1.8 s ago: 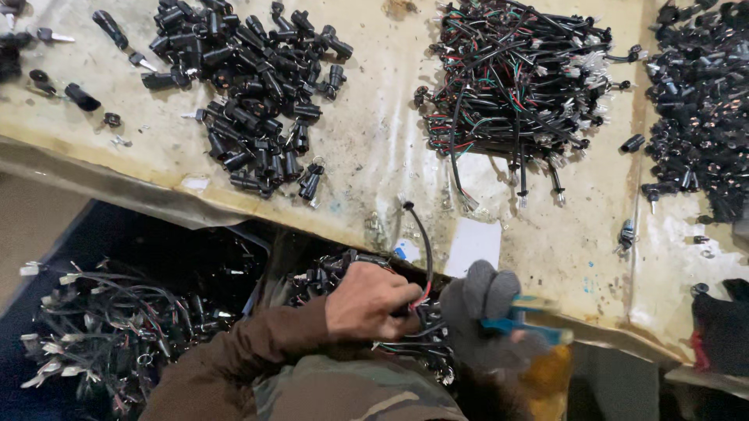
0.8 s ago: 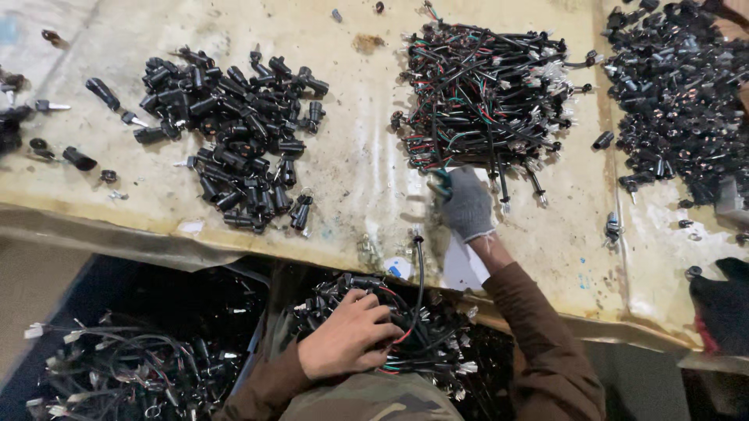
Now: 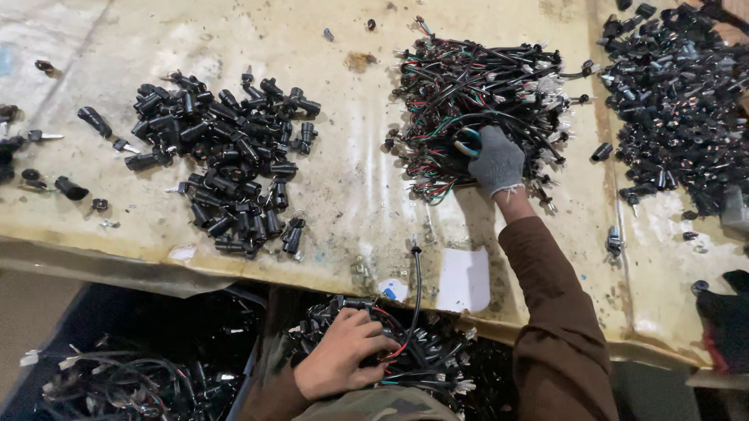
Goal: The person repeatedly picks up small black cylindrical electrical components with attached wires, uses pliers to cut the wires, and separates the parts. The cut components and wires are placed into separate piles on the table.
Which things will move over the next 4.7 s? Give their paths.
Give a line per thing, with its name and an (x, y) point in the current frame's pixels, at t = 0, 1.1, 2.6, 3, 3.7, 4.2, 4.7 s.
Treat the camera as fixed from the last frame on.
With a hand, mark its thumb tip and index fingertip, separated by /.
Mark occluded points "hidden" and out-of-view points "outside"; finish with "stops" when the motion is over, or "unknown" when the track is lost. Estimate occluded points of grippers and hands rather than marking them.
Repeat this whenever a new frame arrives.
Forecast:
blue-handled pliers: (467, 141) (465, 213) (406, 175) (392, 161) (476, 271) (399, 183) (392, 205)
bunch of black cables: (480, 158) (465, 216) (472, 198) (476, 205) stops
bunch of black cylinders: (284, 111) (284, 111) (284, 111) (284, 111) (298, 107) (307, 172) (254, 231)
black cylindrical switch: hidden hidden hidden hidden hidden (341, 179) (324, 260)
left hand: (382, 370)/(394, 349) (369, 410)/(400, 391) (300, 234)/(278, 202) (303, 231)/(287, 197) (332, 107)/(318, 83) (343, 192)/(343, 172) (331, 275)/(326, 252)
right hand: (477, 152)/(483, 137) (458, 213)/(474, 199) (398, 180)/(413, 169) (382, 164)/(402, 164) (463, 262)/(473, 258) (402, 198)/(407, 178) (409, 209)/(401, 195)

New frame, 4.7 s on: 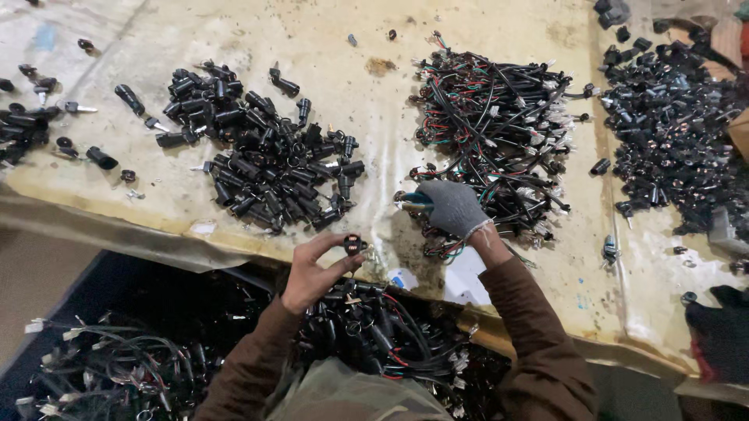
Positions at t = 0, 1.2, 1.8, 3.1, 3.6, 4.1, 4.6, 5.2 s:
blue-handled pliers: (414, 202) (391, 254) (408, 253) (442, 350) (438, 342) (508, 347) (500, 282) (532, 238)
black cylindrical switch: (352, 244) (389, 297) (387, 317) (398, 362) (390, 350) (414, 385) (375, 373) hidden
black cable with colored wires: hidden hidden (449, 241) (406, 291) (407, 281) (422, 308) (426, 340) hidden
left hand: (358, 258)/(355, 237) (395, 310)/(399, 291) (404, 340)/(406, 316) (410, 383)/(397, 359) (400, 369)/(390, 346) (425, 408)/(412, 381) (389, 392)/(402, 376) (336, 260)/(333, 232)
right hand: (430, 207)/(423, 194) (386, 274)/(391, 243) (417, 258)/(412, 246) (409, 357)/(416, 344) (403, 349)/(415, 339) (511, 356)/(479, 367) (467, 274)/(470, 275) (515, 221)/(508, 224)

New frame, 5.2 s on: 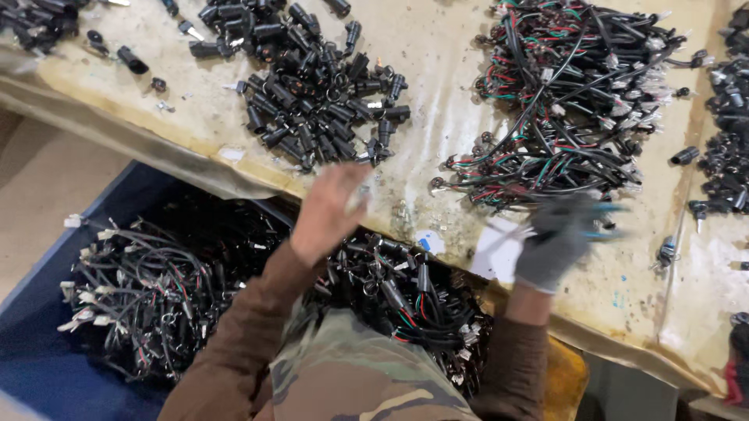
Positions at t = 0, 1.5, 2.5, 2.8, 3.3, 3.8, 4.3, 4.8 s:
blue-handled pliers: (594, 222) (457, 298) (533, 327) (515, 239) (451, 207) (441, 229) (438, 206) (448, 206)
black cylindrical switch: (367, 159) (415, 299) (404, 298) (394, 308) hidden hidden hidden hidden
black cable with colored wires: (515, 236) (418, 229) (436, 240) (435, 337) hidden hidden hidden hidden
black cylindrical switch: (397, 113) (397, 113) (397, 113) (397, 113) (397, 113) (410, 120) (389, 205) (382, 250)
left hand: (368, 205)/(370, 175) (419, 321)/(424, 298) (417, 299)/(420, 285) (372, 336)/(393, 332) (374, 330)/(405, 320) (410, 134)/(406, 116) (414, 214)/(396, 188) (391, 247)/(402, 250)
right hand: (580, 199)/(569, 201) (423, 308)/(431, 289) (507, 325)/(486, 316) (482, 235)/(493, 230) (434, 210)/(444, 201) (438, 237)/(443, 206) (440, 218)/(440, 195) (437, 209)/(448, 202)

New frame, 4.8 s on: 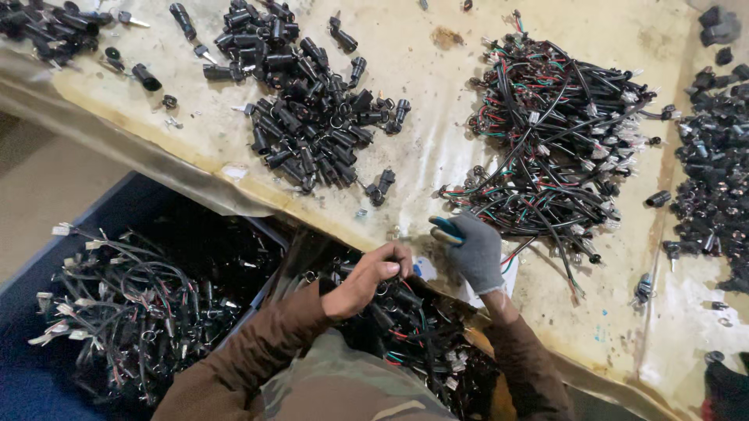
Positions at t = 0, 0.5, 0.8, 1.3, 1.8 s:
blue-handled pliers: (445, 230) (437, 308) (439, 289) (529, 343) (598, 381)
black cylindrical switch: (393, 264) (405, 311) (402, 294) (431, 352) (475, 296)
black cable with colored wires: (468, 216) (435, 243) (435, 243) (449, 290) (489, 300)
left hand: (393, 266)/(402, 270) (409, 331)/(414, 304) (410, 307)/(404, 287) (436, 374)/(443, 347) (481, 321)/(481, 307)
right hand: (435, 233)/(445, 227) (424, 318)/(421, 295) (415, 285)/(429, 277) (527, 352)/(494, 358) (609, 367)/(565, 365)

